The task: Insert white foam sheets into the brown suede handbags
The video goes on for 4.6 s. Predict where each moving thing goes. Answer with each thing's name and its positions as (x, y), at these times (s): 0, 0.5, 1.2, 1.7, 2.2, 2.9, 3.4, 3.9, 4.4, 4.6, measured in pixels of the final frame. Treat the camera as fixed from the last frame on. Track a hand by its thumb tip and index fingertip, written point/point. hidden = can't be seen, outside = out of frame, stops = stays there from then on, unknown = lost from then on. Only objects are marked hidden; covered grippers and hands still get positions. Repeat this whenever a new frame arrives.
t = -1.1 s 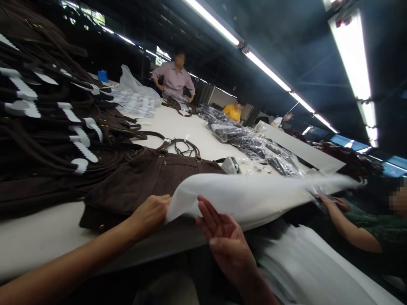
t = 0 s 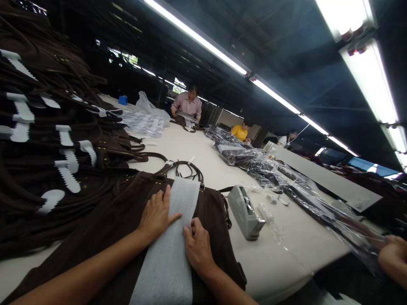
white foam sheet: (172, 241) (173, 233) (180, 219) (177, 215) (169, 230) (170, 233) (169, 233) (168, 234) (169, 240) (168, 238)
left hand: (179, 212)/(170, 187) (170, 203)/(166, 212) (170, 217)/(166, 222) (170, 203)/(162, 214) (169, 201)/(165, 208) (170, 189)/(169, 194) (180, 191)/(176, 194) unknown
right hand: (186, 229)/(187, 233) (190, 173)/(186, 171) (184, 171)/(187, 171) (189, 152)/(193, 155) (183, 191)/(182, 192) (189, 221)/(175, 213) (191, 220)/(178, 211) (189, 225)/(174, 219) (184, 226)/(175, 225) (184, 242)/(179, 237)

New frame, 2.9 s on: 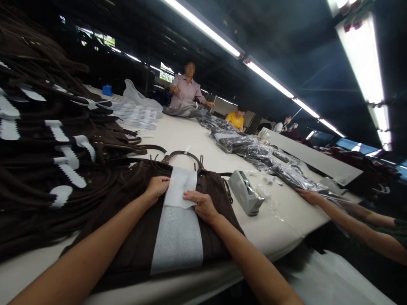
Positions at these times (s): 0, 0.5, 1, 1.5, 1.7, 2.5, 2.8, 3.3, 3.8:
white foam sheet: (179, 216) (179, 216) (178, 216) (179, 221) (178, 220) (181, 209) (182, 208) (177, 217) (180, 218)
piece of clear tape: hidden hidden hidden hidden hidden hidden (264, 191) (259, 213) (190, 204)
left hand: (174, 178)/(173, 182) (184, 179)/(180, 182) unknown
right hand: (195, 204)/(181, 198) (197, 203)/(184, 196) (195, 208)/(181, 203) (192, 209)/(182, 209) (193, 222)/(188, 218) (256, 187)/(259, 190) (268, 197)/(270, 203) (261, 208)/(260, 214) (194, 200)/(194, 205)

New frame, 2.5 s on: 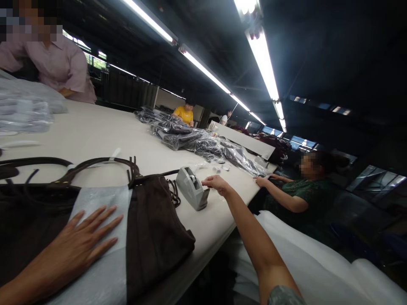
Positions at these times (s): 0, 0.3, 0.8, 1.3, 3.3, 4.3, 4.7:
white foam sheet: (99, 246) (100, 243) (92, 260) (100, 258) (96, 252) (101, 255) (101, 257)
piece of clear tape: hidden (210, 183) (207, 207) (108, 234) (111, 244) stops
piece of clear tape: hidden hidden hidden hidden (208, 193) (105, 248) (111, 271)
left hand: (110, 238)/(124, 218) (110, 238)/(123, 217) (111, 237)/(123, 218) (106, 236)/(124, 217) (90, 226)/(117, 214) (86, 238)/(118, 211) (87, 236)/(117, 210)
right hand: (201, 183)/(204, 185) (212, 190)/(214, 194) (206, 203)/(206, 209) (101, 233)/(105, 238) (207, 190)/(209, 196) (84, 253)/(101, 240) (84, 286)/(107, 271)

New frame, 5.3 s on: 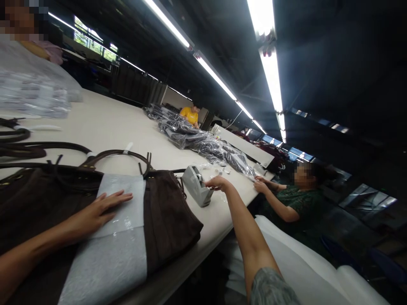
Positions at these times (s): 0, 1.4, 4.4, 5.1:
brown suede handbag: (99, 233) (99, 233) (112, 119) (129, 144)
white foam sheet: (114, 236) (123, 231) (125, 124) (130, 146)
piece of clear tape: (203, 183) (97, 235) hidden hidden
left hand: (111, 211)/(129, 197) (103, 219)/(130, 198) (22, 77)/outside (73, 139)/(68, 130)
right hand: (203, 184)/(207, 186) (99, 236)/(103, 230) (176, 135)/(179, 132) (135, 163)/(135, 154)

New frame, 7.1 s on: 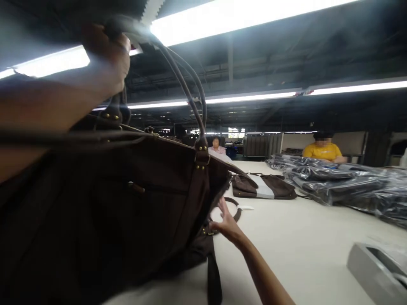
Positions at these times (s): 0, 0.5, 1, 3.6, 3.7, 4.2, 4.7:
brown suede handbag: (108, 212) outside (249, 280) outside (258, 302) (253, 285) (251, 270)
right hand: (210, 225)/(214, 204) outside/(308, 291) (364, 304)/(352, 304) outside outside outside/(282, 289) (278, 299)/(280, 286)

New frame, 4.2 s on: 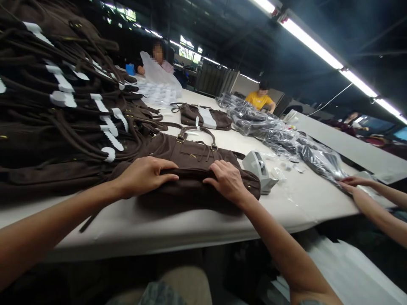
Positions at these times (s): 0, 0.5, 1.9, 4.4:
brown suede handbag: (191, 174) (190, 168) (203, 174) (183, 169)
left hand: (179, 176)/(178, 173) (166, 167)/(164, 170) (166, 172)/(164, 171) (155, 181)/(175, 185)
right hand: (204, 180)/(209, 173) (204, 179)/(207, 173) (164, 193)/(158, 184) (225, 185)/(219, 180)

